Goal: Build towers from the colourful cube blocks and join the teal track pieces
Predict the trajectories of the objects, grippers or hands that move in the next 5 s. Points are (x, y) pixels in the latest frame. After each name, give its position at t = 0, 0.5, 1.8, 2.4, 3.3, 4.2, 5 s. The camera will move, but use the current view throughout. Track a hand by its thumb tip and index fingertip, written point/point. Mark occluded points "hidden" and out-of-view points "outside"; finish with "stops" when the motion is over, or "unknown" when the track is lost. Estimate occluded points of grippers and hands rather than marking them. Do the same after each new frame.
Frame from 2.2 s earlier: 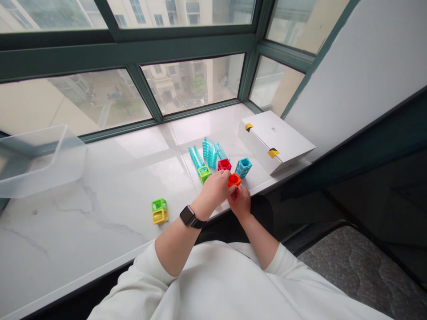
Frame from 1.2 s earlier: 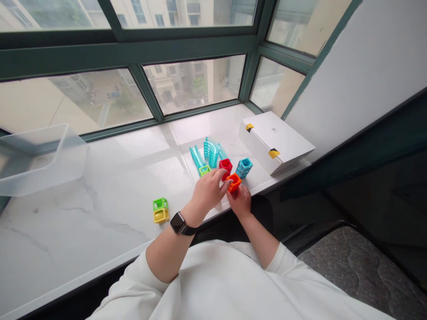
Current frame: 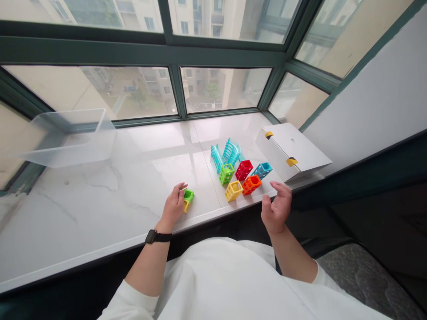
green cube block: (189, 196) (190, 196) (198, 193) (197, 194) (214, 191) (235, 163) (229, 165)
left hand: (182, 191)/(184, 184) (190, 204)/(185, 196) (193, 202)/(195, 196) (192, 201)/(195, 198) (214, 199)/(218, 196) (229, 176)/(224, 164) (227, 175)/(223, 161)
right hand: (268, 198)/(273, 188) (194, 203)/(189, 199) (202, 194)/(198, 193) (204, 196)/(200, 188) (217, 200)/(216, 184) (242, 168)/(235, 156) (235, 169)/(226, 157)

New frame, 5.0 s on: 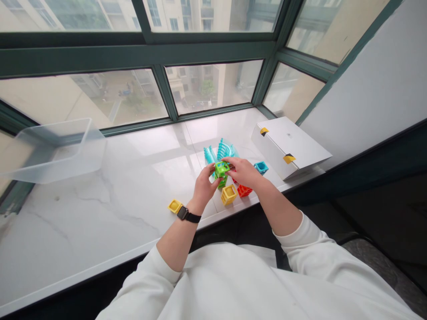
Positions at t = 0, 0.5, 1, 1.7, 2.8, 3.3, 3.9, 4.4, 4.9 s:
yellow cube block: (175, 206) (175, 206) (175, 206) (175, 206) (192, 204) (191, 205) (190, 202) (210, 186) (226, 186)
left hand: (221, 178)/(216, 164) (222, 178)/(216, 164) (223, 179)/(216, 166) (176, 202)/(170, 194) (196, 212)/(190, 198) (195, 211)/(188, 196) (194, 210)/(188, 201) (214, 197)/(207, 185) (229, 196)/(223, 185)
right hand: (228, 171)/(219, 160) (228, 171)/(220, 160) (228, 171)/(220, 161) (229, 171)/(222, 154) (199, 212)/(194, 197) (195, 213)/(194, 201) (199, 208)/(200, 201) (227, 214)/(226, 209) (226, 204)/(236, 189)

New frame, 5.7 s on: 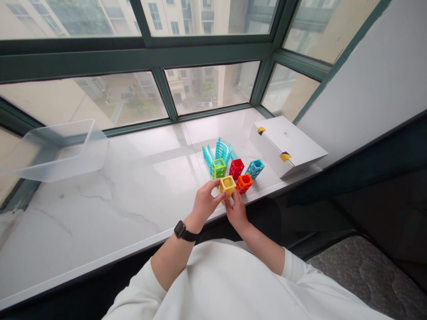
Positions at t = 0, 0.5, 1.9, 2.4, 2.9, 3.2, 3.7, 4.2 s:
left hand: (226, 193)/(223, 181) (226, 193)/(222, 181) (181, 207)/(182, 201) (182, 207)/(185, 205) (178, 207)/(179, 217) (176, 207)/(180, 203) (182, 206)/(182, 213) (222, 200)/(215, 186)
right hand: (225, 197)/(227, 188) (225, 197)/(228, 187) (195, 208)/(189, 208) (195, 209)/(190, 210) (192, 210)/(192, 213) (193, 211)/(191, 213) (233, 198)/(229, 195) (224, 194)/(219, 180)

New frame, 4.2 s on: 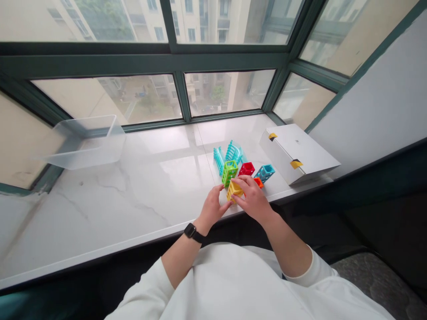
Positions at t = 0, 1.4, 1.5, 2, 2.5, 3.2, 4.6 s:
yellow block tower: (234, 190) (184, 188) (184, 188) (186, 192) (189, 184) (202, 192) (202, 192)
green block tower: (229, 174) (194, 201) (190, 202) (188, 202) (182, 194) (185, 193) (189, 192)
orange block tower: (258, 182) (258, 182) (258, 182) (258, 182) (258, 182) (258, 182) (193, 193)
left hand: (230, 201)/(225, 186) (181, 191)/(179, 184) (180, 190)/(179, 186) (186, 209)/(185, 187) (182, 195)/(163, 187) (189, 194)/(177, 184) (185, 199)/(182, 192)
right hand: (235, 194)/(230, 181) (207, 199)/(204, 188) (202, 199)/(200, 188) (197, 207)/(186, 186) (190, 201)/(193, 177) (206, 195)/(205, 179) (202, 200)/(201, 191)

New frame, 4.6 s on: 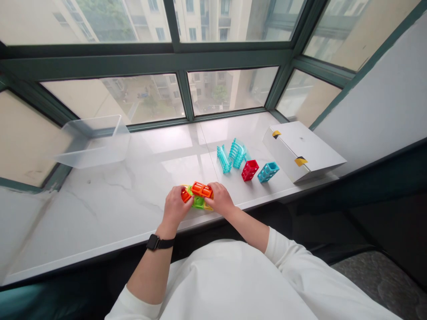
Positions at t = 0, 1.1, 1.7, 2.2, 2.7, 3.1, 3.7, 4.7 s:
yellow block tower: (209, 206) (209, 206) (209, 206) (209, 206) (209, 206) (209, 206) (209, 206) (176, 187)
green block tower: (199, 202) (199, 202) (199, 202) (199, 202) (199, 202) (199, 202) (180, 195) (179, 194)
orange block tower: (198, 191) (196, 182) (193, 173) stops
red block tower: (250, 171) (250, 171) (243, 174) (200, 180) (200, 181) (202, 180) (203, 180) (189, 183)
left hand: (190, 196)/(186, 190) (198, 216)/(201, 206) (197, 208)/(199, 195) (194, 188)/(194, 175) (192, 188)/(187, 179) (187, 194)/(185, 182) (172, 194)/(174, 185) (183, 195)/(175, 182)
right hand: (206, 197)/(206, 189) (201, 187)/(197, 176) (247, 172)/(242, 165) (200, 185)/(201, 174) (200, 187)/(204, 174) (205, 189)/(210, 168) (208, 187)/(206, 178) (194, 190)/(193, 182)

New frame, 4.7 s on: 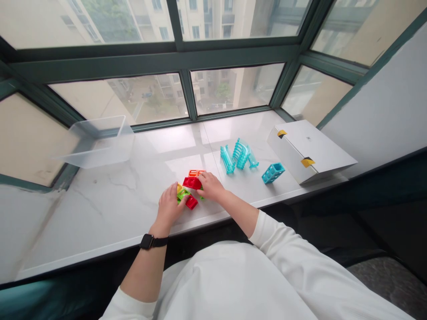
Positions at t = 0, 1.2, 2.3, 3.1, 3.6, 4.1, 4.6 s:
green block tower: (183, 195) (202, 190) (204, 195) stops
blue block tower: (273, 173) (273, 173) (214, 190) (197, 182) (199, 182) (194, 186) (192, 185)
left hand: (186, 195)/(178, 182) (186, 191)/(185, 184) (204, 201)/(199, 184) (193, 187)/(192, 178) (190, 189)/(193, 179) (192, 200)/(194, 190) (196, 205)/(192, 194)
right hand: (198, 190)/(197, 182) (200, 197)/(197, 185) (221, 193)/(224, 170) (203, 187)/(199, 174) (206, 183)/(205, 172) (199, 183)/(198, 170) (198, 188)/(199, 177)

